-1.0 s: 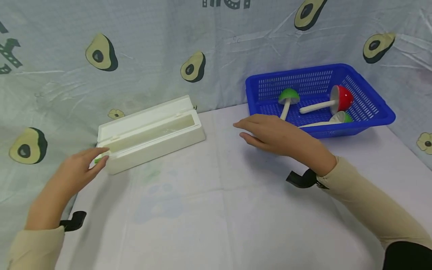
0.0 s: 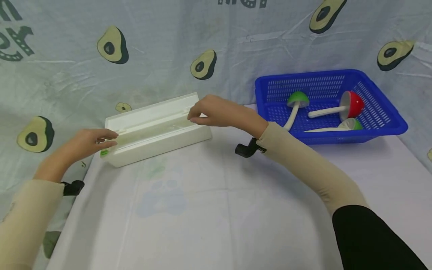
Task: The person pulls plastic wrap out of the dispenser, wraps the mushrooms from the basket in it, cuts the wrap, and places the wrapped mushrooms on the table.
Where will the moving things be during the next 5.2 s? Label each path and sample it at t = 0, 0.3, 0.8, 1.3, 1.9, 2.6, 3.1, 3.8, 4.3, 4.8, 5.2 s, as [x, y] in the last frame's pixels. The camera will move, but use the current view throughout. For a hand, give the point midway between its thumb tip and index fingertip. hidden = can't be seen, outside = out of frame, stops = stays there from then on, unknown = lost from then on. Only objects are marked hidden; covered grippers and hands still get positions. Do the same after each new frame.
left hand: [115, 141] [117, 141] [124, 143] [126, 146] [131, 135] [129, 142] [128, 139] [123, 140] [126, 139] [116, 128] [110, 120]
right hand: [188, 122] [178, 121] [183, 127] [184, 125] [186, 117] [185, 121] [184, 125] [186, 119] [186, 118] [181, 106] [179, 99]

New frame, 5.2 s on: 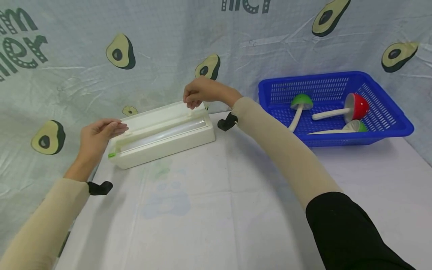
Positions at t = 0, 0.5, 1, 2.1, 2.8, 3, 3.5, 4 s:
clear plastic wrap sheet: [158, 127] [156, 125] [156, 122] [143, 117] [157, 154] [165, 165] [170, 172] [171, 172]
left hand: [118, 122] [105, 115] [99, 105] [61, 101] [92, 176] [112, 194] [141, 204] [129, 165]
right hand: [183, 102] [183, 98] [185, 93] [165, 74] [198, 147] [207, 172] [215, 188] [217, 187]

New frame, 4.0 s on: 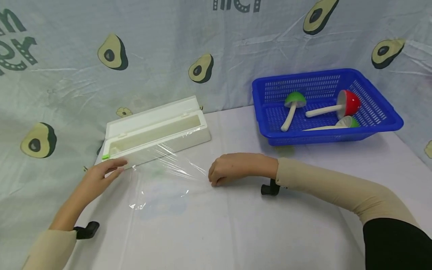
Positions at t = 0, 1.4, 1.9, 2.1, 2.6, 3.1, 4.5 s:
clear plastic wrap sheet: [166, 173] [170, 162] [170, 165] [170, 164] [166, 166] [167, 167] [172, 162]
left hand: [123, 166] [132, 163] [135, 159] [137, 159] [122, 174] [126, 167] [152, 183]
right hand: [213, 186] [209, 180] [208, 184] [209, 182] [209, 184] [203, 177] [212, 164]

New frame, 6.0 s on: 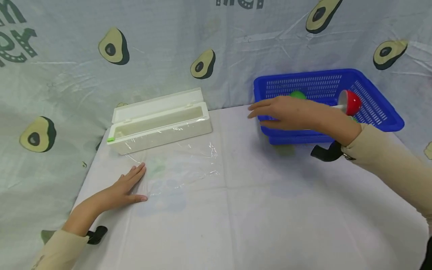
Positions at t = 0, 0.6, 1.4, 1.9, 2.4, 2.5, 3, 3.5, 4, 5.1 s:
green-capped toy mushroom: [297, 96] [297, 96] [293, 104] [290, 88] [282, 106] [282, 106] [286, 95] [284, 84] [258, 93] [182, 146]
right hand: [253, 122] [293, 80] [288, 95] [275, 83] [266, 106] [266, 106] [269, 95] [266, 85] [240, 96] [168, 152]

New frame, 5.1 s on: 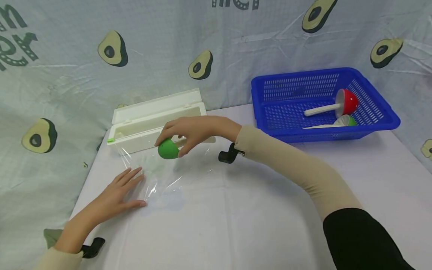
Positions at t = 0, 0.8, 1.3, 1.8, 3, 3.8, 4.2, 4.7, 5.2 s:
clear plastic wrap sheet: [172, 168] [172, 168] [172, 168] [169, 165] [171, 154] [172, 147] stops
green-capped toy mushroom: [178, 146] [172, 163] [171, 159] [171, 162] [169, 159] [165, 154] [167, 154] [168, 152] [168, 149]
left hand: [142, 190] [142, 195] [142, 192] [139, 186] [148, 143] [139, 137] [142, 136] [140, 138] [134, 149]
right hand: [165, 152] [158, 167] [158, 163] [159, 165] [197, 164] [200, 159] [191, 139] [188, 130] [196, 136]

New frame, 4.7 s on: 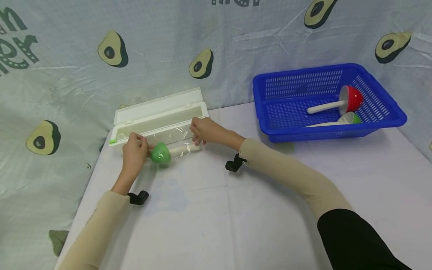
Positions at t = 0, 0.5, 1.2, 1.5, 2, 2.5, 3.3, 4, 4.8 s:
clear plastic wrap sheet: [173, 146] [172, 146] [171, 145] [171, 145] [168, 141] [165, 136] [159, 134] [162, 134] [163, 132]
green-capped toy mushroom: [169, 152] [169, 149] [171, 146] [173, 146] [164, 142] [161, 136] [151, 133] [157, 132] [159, 130]
left hand: [142, 139] [135, 150] [165, 156] [166, 151] [157, 142] [154, 139] [143, 136] [141, 136] [134, 122]
right hand: [189, 130] [197, 136] [201, 133] [197, 134] [182, 140] [180, 130] [174, 129] [175, 126] [176, 126]

